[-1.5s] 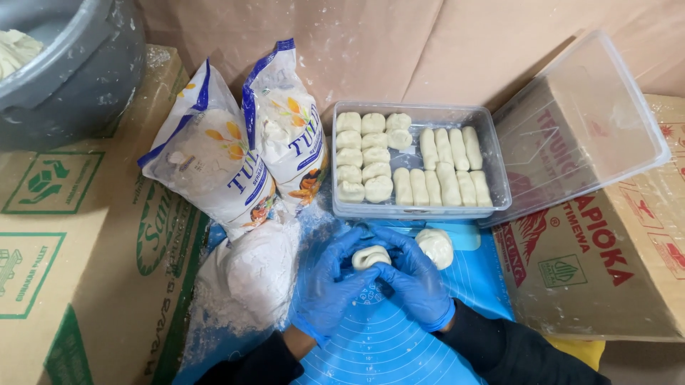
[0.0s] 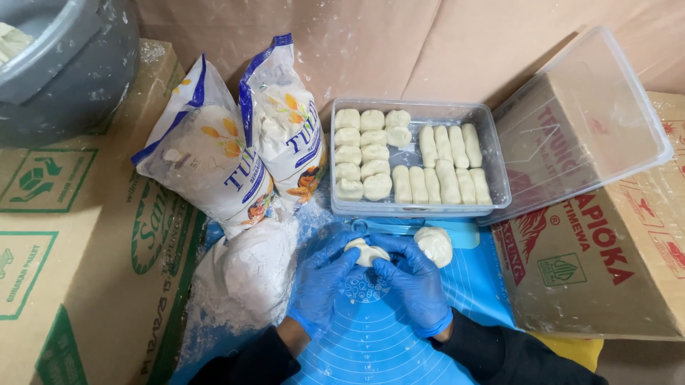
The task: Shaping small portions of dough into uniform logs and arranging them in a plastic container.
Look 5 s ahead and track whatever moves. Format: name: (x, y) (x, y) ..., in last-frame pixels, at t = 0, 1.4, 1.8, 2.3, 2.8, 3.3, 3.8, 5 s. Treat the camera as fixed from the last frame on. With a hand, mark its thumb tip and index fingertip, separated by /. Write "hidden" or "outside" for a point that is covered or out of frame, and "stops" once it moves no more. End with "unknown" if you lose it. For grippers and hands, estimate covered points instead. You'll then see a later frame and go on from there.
small round dough portion: (367, 253) (369, 265) (371, 275) (375, 280) (361, 252) (355, 252) (364, 256) (366, 262)
left hand: (359, 254)/(358, 235) (366, 260)/(372, 247) (375, 269)/(381, 248) (383, 291)/(385, 279) (359, 257)/(361, 233) (357, 255)/(356, 236) (357, 254)/(366, 237) (369, 263)/(373, 248)
right hand: (375, 261)/(371, 242) (372, 266)/(367, 245) (371, 281)/(362, 258) (383, 281)/(379, 270) (439, 241)/(438, 224) (435, 235)/(432, 225) (376, 265)/(368, 247) (381, 258)/(374, 252)

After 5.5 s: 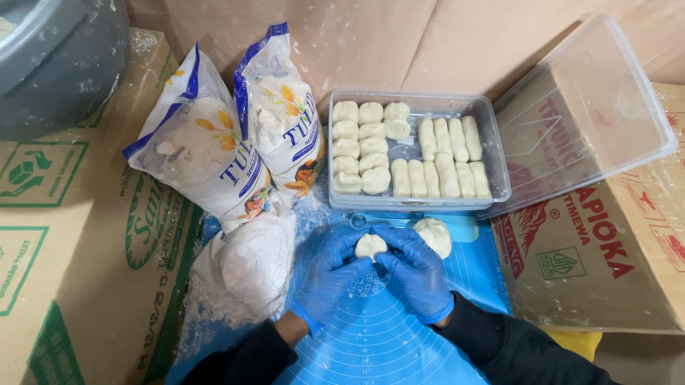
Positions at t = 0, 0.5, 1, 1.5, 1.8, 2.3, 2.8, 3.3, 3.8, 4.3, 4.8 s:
small round dough portion: (370, 247) (365, 248) (372, 248) (369, 250) (367, 251) (362, 249) (402, 184) (404, 141) (402, 142) stops
left hand: (367, 261)/(364, 230) (369, 257)/(363, 236) (370, 259)/(368, 229) (366, 258)/(362, 238) (369, 255)/(370, 241) (365, 255)/(362, 234) (406, 195)/(410, 167) (408, 141)/(413, 127) (400, 139)/(398, 128) (399, 149)/(401, 135) (382, 266)/(372, 277)
right hand: (379, 257)/(377, 230) (372, 260)/(371, 240) (377, 258)/(376, 236) (374, 261)/(370, 235) (371, 259)/(364, 237) (370, 263)/(369, 231) (379, 258)/(365, 253) (377, 256)/(368, 252) (376, 257)/(366, 254) (375, 258)/(364, 255) (414, 225)/(412, 216)

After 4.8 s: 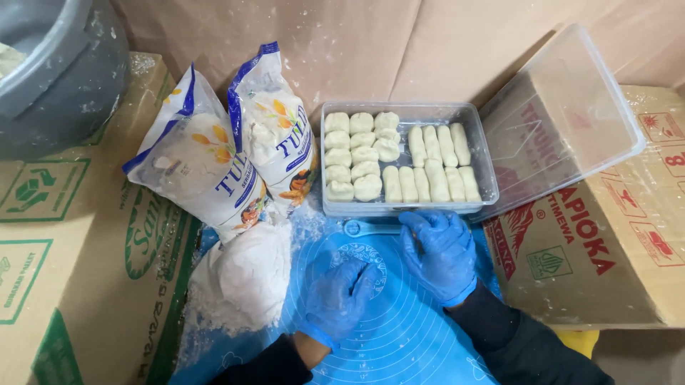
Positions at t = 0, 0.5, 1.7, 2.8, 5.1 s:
larger dough ball: hidden hidden (382, 268) (367, 257) (346, 301)
left hand: (376, 270)/(367, 281) (374, 271)/(367, 269) (385, 283)/(375, 249) (353, 271)/(353, 232) (350, 257)/(354, 263)
right hand: (406, 229)/(404, 221) (415, 245)/(414, 229) (381, 276)/(382, 242) (381, 292)/(371, 232) (377, 312)/(359, 272)

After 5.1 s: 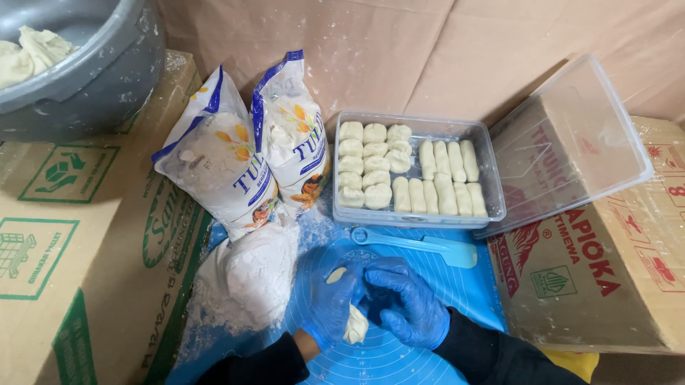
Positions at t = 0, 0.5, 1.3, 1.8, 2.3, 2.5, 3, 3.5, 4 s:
larger dough ball: (349, 307) (366, 290) (396, 275) (393, 296) (393, 303) (388, 277) (393, 270) stops
left hand: (356, 263)/(359, 269) (359, 272)/(362, 271) (394, 297)/(381, 256) (402, 314)/(390, 278) (396, 309)/(385, 294) (386, 289)/(376, 262) (385, 290)/(381, 276) (362, 265)/(366, 252) (356, 263)/(357, 249)
right hand: (387, 315)/(370, 276) (347, 320)/(346, 265) (394, 278)/(391, 243) (401, 263)/(396, 276) (401, 267)/(412, 294) (414, 259)/(407, 267) (386, 284)/(386, 238) (388, 253)/(385, 240) (387, 261)/(380, 249)

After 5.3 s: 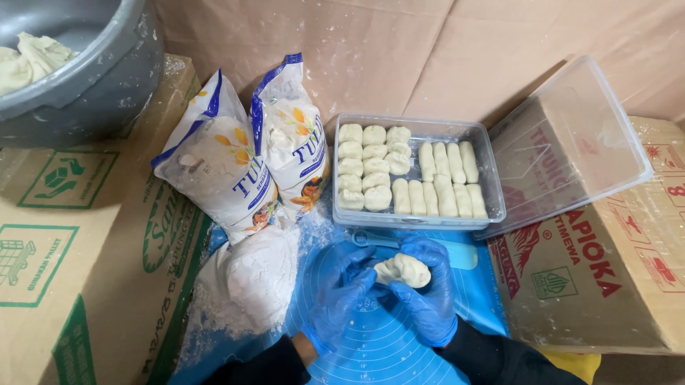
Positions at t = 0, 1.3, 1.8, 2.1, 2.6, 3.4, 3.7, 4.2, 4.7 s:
larger dough ball: (402, 272) (411, 287) (395, 270) (394, 284) (444, 291) (458, 260) stops
left hand: (371, 273)/(372, 252) (405, 313)/(386, 255) (392, 289)/(382, 262) (394, 286)/(385, 257) (381, 282)/(380, 260) (350, 260)/(350, 245) (350, 261)/(352, 247) (351, 261)/(355, 248) (352, 262)/(358, 250)
right hand: (396, 281)/(401, 259) (430, 243)/(430, 271) (427, 248)/(404, 245) (413, 267)/(388, 259) (456, 244)/(446, 279) (460, 254)/(460, 236) (453, 259)/(453, 247) (463, 244)/(461, 251) (449, 246)/(465, 240)

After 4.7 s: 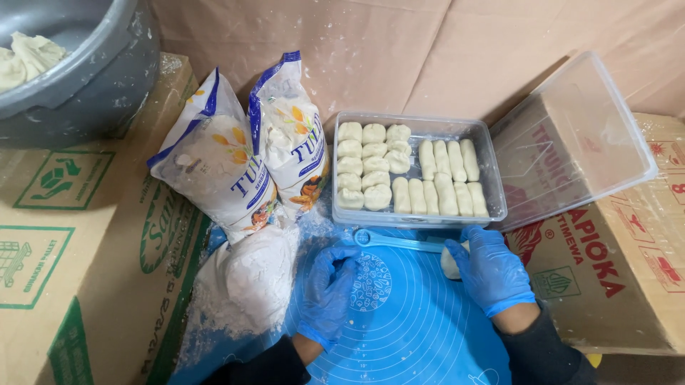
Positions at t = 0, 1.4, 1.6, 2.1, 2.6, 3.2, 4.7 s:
larger dough ball: (455, 260) (449, 258) (450, 258) (459, 260) (461, 275) stops
small dough piece: hidden hidden hidden hidden (504, 243) (383, 265) (378, 262)
left hand: (352, 262)/(358, 250) (352, 263)/(358, 251) (352, 262)/(358, 253) (353, 262)/(358, 252) (352, 261)/(358, 251) (371, 273)/(372, 248) (370, 268)/(368, 248)
right hand: (450, 245)/(466, 239) (465, 237)/(464, 242) (473, 242)/(477, 239) (472, 241)/(475, 231) (494, 231)/(495, 223) (378, 280)/(384, 248) (387, 267)/(382, 254)

